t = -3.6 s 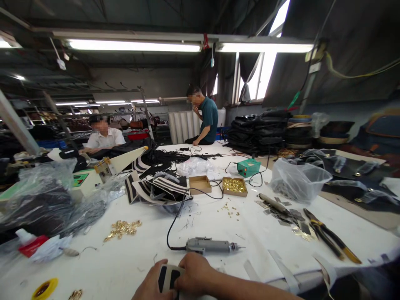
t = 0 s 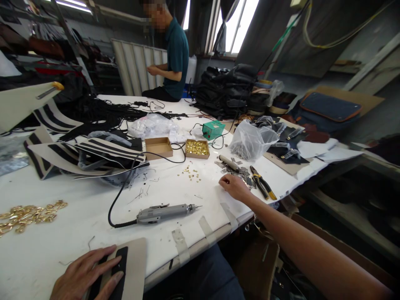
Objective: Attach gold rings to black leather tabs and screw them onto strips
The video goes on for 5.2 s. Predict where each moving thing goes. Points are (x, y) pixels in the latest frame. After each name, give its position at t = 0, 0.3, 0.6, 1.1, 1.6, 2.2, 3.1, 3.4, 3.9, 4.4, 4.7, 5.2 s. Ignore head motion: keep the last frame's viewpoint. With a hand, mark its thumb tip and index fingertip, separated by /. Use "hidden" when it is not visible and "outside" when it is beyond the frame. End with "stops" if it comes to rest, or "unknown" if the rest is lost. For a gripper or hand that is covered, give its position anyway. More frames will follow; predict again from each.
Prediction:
black and beige striped leather panel with gold rings: hidden (123, 277) (123, 280) (123, 280) (123, 281) (122, 282) (122, 283) (123, 283) (123, 283) (122, 286) stops
right hand: (221, 182)/(220, 184) (206, 173)/(208, 178) (199, 172)/(201, 176) (197, 174)/(200, 178) (198, 174)/(202, 177) (199, 173)/(203, 178) (198, 178)/(201, 179) (201, 171)/(204, 177) (221, 184)/(219, 184) (224, 185)/(223, 187) (207, 178)/(207, 180) (197, 177)/(200, 179)

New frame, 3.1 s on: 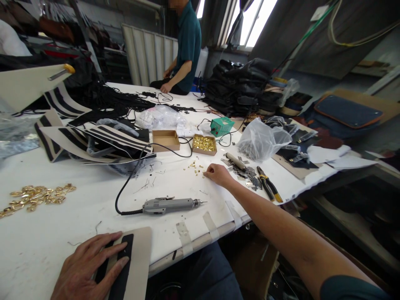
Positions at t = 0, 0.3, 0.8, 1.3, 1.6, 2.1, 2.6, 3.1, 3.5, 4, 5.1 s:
black and beige striped leather panel with gold rings: (127, 268) (128, 269) (128, 269) (127, 271) (127, 271) (127, 272) (128, 272) (128, 272) (127, 273) (127, 273) (126, 277)
right hand: (205, 174)/(207, 175) (208, 167)/(211, 173) (227, 182)/(225, 182) (231, 183)/(229, 185) (214, 175)/(214, 177) (203, 173)/(206, 176) (204, 172)/(206, 176) (202, 173)/(207, 176) (202, 172)/(207, 176) (205, 171)/(209, 176) (205, 176)/(204, 179)

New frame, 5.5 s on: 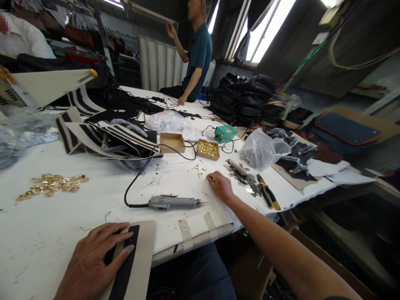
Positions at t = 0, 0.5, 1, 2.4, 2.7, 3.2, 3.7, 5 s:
black and beige striped leather panel with gold rings: (131, 264) (131, 264) (136, 243) outside outside outside outside outside
grey electric screwdriver: (176, 202) (176, 202) (176, 202) (176, 202) (176, 202) (176, 202) (176, 202) (153, 188)
small gold screw: (212, 180) (210, 183) hidden (201, 180) (130, 232) (122, 234) (123, 229) (125, 238)
right hand: (208, 177)/(206, 180) (206, 180)/(205, 184) (208, 185)/(207, 184) (199, 182)/(198, 183) (134, 232)/(134, 234) (124, 237)/(124, 242) (126, 237)/(128, 237) (148, 196)/(141, 197)

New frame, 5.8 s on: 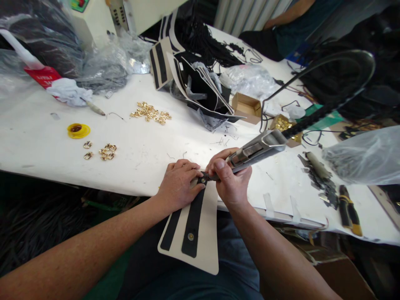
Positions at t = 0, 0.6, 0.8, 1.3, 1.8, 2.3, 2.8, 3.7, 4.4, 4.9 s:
black and beige striped leather panel with gold rings: (191, 223) (191, 224) (191, 223) (190, 224) (192, 213) (193, 213) (193, 255) (223, 236) (229, 258) (224, 250)
grey electric screwdriver: (250, 153) (243, 154) (241, 155) (232, 157) (247, 138) (236, 164) stops
left hand: (201, 184)/(202, 177) (202, 184)/(201, 178) (202, 184)/(201, 178) (201, 184)/(200, 179) (203, 186)/(203, 170) (203, 186)/(198, 175) (210, 209)/(205, 198) (223, 223)/(219, 204) (231, 230)/(228, 212) (220, 210)/(219, 199)
right hand: (216, 159)/(219, 168) (207, 159)/(212, 169) (207, 158)/(212, 170) (202, 161)/(209, 170) (233, 147)/(229, 151) (235, 186)/(235, 184) (206, 240)/(202, 241) (231, 224)/(236, 225) (237, 230)/(230, 223) (256, 232)/(255, 216)

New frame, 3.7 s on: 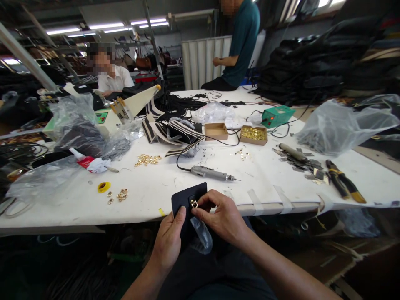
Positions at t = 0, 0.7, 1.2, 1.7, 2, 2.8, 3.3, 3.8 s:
black and beige striped leather panel with gold rings: (191, 218) (194, 231) (191, 227) (191, 214) (180, 212) (185, 214) stops
left hand: (184, 207)/(189, 200) (188, 208)/(192, 202) (180, 199)/(187, 197) (185, 212)/(192, 206) (177, 207)/(181, 200) (185, 210)/(192, 206) (186, 214)/(192, 215) (188, 216)/(195, 214)
right hand: (194, 208)/(198, 209) (197, 210)/(194, 209) (209, 208)/(209, 200) (206, 191)/(205, 190) (196, 226)/(195, 217) (197, 235)/(196, 228) (196, 239)/(198, 234) (199, 233)/(201, 231)

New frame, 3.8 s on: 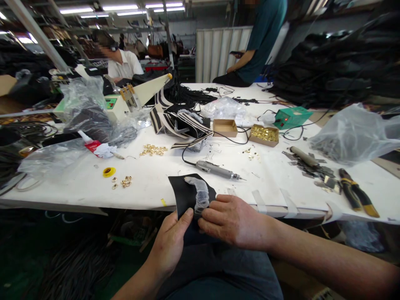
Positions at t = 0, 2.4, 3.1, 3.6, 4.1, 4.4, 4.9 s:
striped black leather panel with plastic-wrapped handle: hidden (202, 128) (187, 129) (179, 97) (161, 161) (141, 197) (111, 221)
right hand: (202, 227)/(204, 225) (317, 150)/(302, 150) (175, 143)/(176, 139) (189, 93)/(186, 99) (177, 147)/(177, 153) (159, 185)/(158, 190) (129, 177)/(128, 176)

